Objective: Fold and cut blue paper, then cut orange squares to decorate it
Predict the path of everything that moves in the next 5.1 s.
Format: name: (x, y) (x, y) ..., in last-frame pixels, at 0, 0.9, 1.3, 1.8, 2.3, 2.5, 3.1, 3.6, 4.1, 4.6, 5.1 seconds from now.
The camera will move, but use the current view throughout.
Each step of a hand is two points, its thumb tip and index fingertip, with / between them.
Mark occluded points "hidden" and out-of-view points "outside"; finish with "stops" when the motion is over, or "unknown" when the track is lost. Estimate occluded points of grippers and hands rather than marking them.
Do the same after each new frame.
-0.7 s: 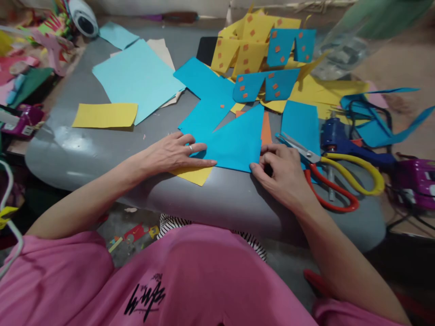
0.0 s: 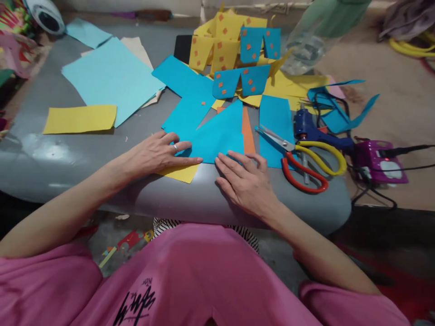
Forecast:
blue paper sheet with triangular point: (216, 140) (213, 137) (211, 139) (213, 141) (211, 139) (211, 139) (213, 139) (201, 136) (200, 141) (231, 37) (219, 92)
left hand: (175, 158)/(200, 161) (211, 208)/(206, 152) (185, 207)/(175, 152) (212, 209)/(207, 161) (179, 197)/(170, 155) (178, 195)/(167, 156) (199, 185)/(189, 150) (146, 142)/(154, 136) (147, 130)/(156, 121) (162, 65)/(197, 64) (198, 39)/(191, 54)
right hand: (218, 178)/(211, 163) (220, 175)/(214, 160) (220, 174)/(216, 162) (221, 180)/(216, 161) (232, 179)/(234, 161) (235, 180)/(237, 162) (230, 179)/(229, 163) (211, 144)/(213, 126) (208, 142)/(211, 135) (264, 60)/(239, 48) (291, 56)/(268, 60)

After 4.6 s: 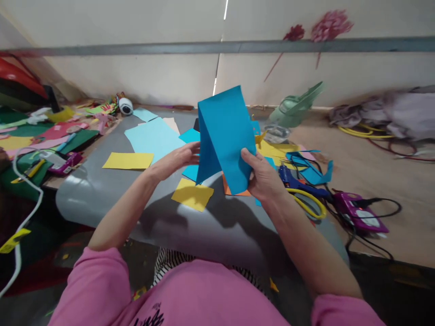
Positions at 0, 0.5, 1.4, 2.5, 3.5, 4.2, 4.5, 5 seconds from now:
blue paper sheet with triangular point: (224, 136) (219, 157) (194, 188) (195, 177) (189, 110) (190, 192) (183, 193) (204, 201)
scissors with red and yellow handles: (299, 199) (299, 199) (282, 202) (285, 201) (275, 211) (271, 262) (270, 268) (256, 267)
left hand: (193, 146)/(208, 142) (209, 139)/(206, 140) (203, 160)/(203, 158) (195, 146)/(199, 145) (185, 129)/(178, 126) (209, 217)/(234, 217) (222, 198)/(237, 200) (221, 223)/(225, 225)
right hand: (239, 148)/(229, 138) (250, 148)/(243, 145) (278, 202)/(274, 204) (287, 199)/(288, 200) (279, 222)/(253, 206) (292, 264)/(251, 264) (294, 271)/(249, 273) (283, 261)/(242, 288)

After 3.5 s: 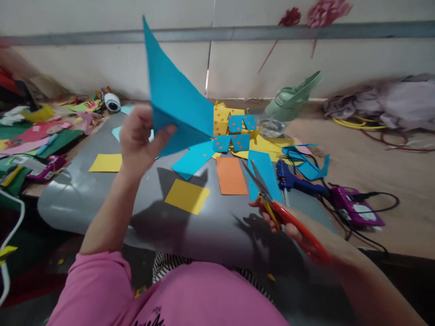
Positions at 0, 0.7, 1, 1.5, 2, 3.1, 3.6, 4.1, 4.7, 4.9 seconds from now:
blue paper sheet with triangular point: (175, 104) (184, 195) (176, 196) (199, 204) (193, 196) (192, 200) (183, 197) (180, 194) (184, 202) (185, 202)
scissors with red and yellow handles: (273, 208) (270, 260) (270, 267) (256, 267) (249, 260) (251, 264) (242, 261) (235, 254) (247, 254) (250, 255)
left hand: (173, 127)/(165, 123) (205, 220)/(231, 221) (218, 199)/(234, 201) (218, 226)/(223, 228) (206, 232)/(219, 222) (219, 248)/(214, 207) (217, 219)/(198, 181) (216, 218)/(196, 180) (220, 228)/(199, 187) (221, 228)/(198, 187)
right hand: (280, 224)/(251, 206) (294, 266)/(250, 266) (296, 274)/(249, 276) (283, 263)/(242, 293) (272, 251)/(235, 284) (271, 254)/(236, 281) (263, 248)/(226, 278) (262, 245)/(223, 276) (271, 246)/(235, 280) (271, 245)/(240, 281)

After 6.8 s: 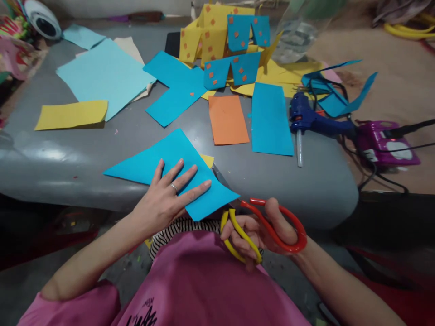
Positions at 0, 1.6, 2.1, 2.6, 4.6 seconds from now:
blue paper sheet with triangular point: (175, 168) (177, 175) (180, 169) (186, 177) (185, 190)
scissors with red and yellow handles: (245, 210) (247, 208) (267, 203) (266, 207) (258, 214)
left hand: (189, 200)/(210, 184) (185, 169)/(159, 119) (157, 146)/(172, 130) (159, 158)/(158, 156) (164, 179)/(169, 179)
right hand: (269, 193)/(224, 238) (267, 206)/(230, 223) (263, 201)/(266, 227) (260, 223)/(258, 231) (274, 242)/(276, 234)

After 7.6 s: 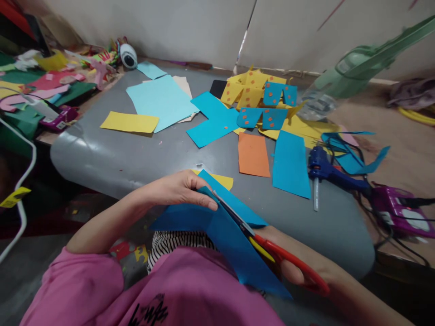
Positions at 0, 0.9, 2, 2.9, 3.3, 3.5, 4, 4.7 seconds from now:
blue paper sheet with triangular point: (217, 222) (173, 151) (261, 129) (232, 119) (243, 126) (247, 116) (224, 146) (222, 167)
scissors with red and yellow handles: (258, 242) (264, 165) (278, 154) (278, 154) (278, 154) (278, 154) (278, 154) (258, 163)
blue rectangular paper strip: hidden (200, 140) (194, 107) (173, 129) (196, 135) (193, 132) stops
left hand: (219, 209)/(222, 210) (177, 111)/(151, 131) (188, 90)/(180, 100) (219, 125)/(216, 123) (201, 105)/(206, 109) (207, 115)/(212, 124) (166, 92)/(175, 89) (208, 179)/(213, 176)
right hand: (297, 272)/(245, 262) (257, 174)/(265, 173) (293, 131)/(290, 147) (277, 134)/(300, 104) (271, 135)/(261, 138) (270, 128)/(262, 139) (246, 169)/(245, 164) (255, 170)/(262, 169)

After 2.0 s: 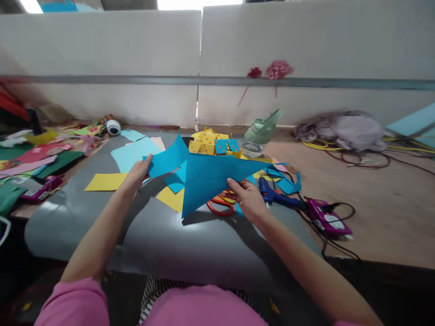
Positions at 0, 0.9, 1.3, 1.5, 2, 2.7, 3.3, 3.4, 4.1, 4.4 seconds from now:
blue paper sheet with triangular point: (211, 177) (193, 170) (201, 174) (200, 169) (190, 192) (195, 207) (191, 202) (193, 202) stops
scissors with red and yellow handles: (223, 201) (223, 201) (223, 201) (223, 201) (223, 201) (219, 199) (242, 179) stops
blue rectangular paper strip: (167, 159) (151, 179) (171, 182) stops
left hand: (159, 154)/(154, 159) (184, 176)/(184, 172) (168, 165)/(174, 163) (173, 173)/(180, 175) (140, 167)/(148, 160) (184, 220)/(189, 217) (184, 216)/(189, 214) (184, 216)/(188, 215) (194, 219)/(194, 222) (194, 221)/(193, 226)
right hand: (227, 178)/(233, 185) (224, 176)/(231, 157) (219, 179)/(215, 181) (214, 177)/(214, 182) (208, 208)/(207, 203) (221, 204)/(226, 202) (242, 177)/(249, 180) (227, 190)/(231, 187) (212, 225)/(215, 225) (213, 223)/(213, 224)

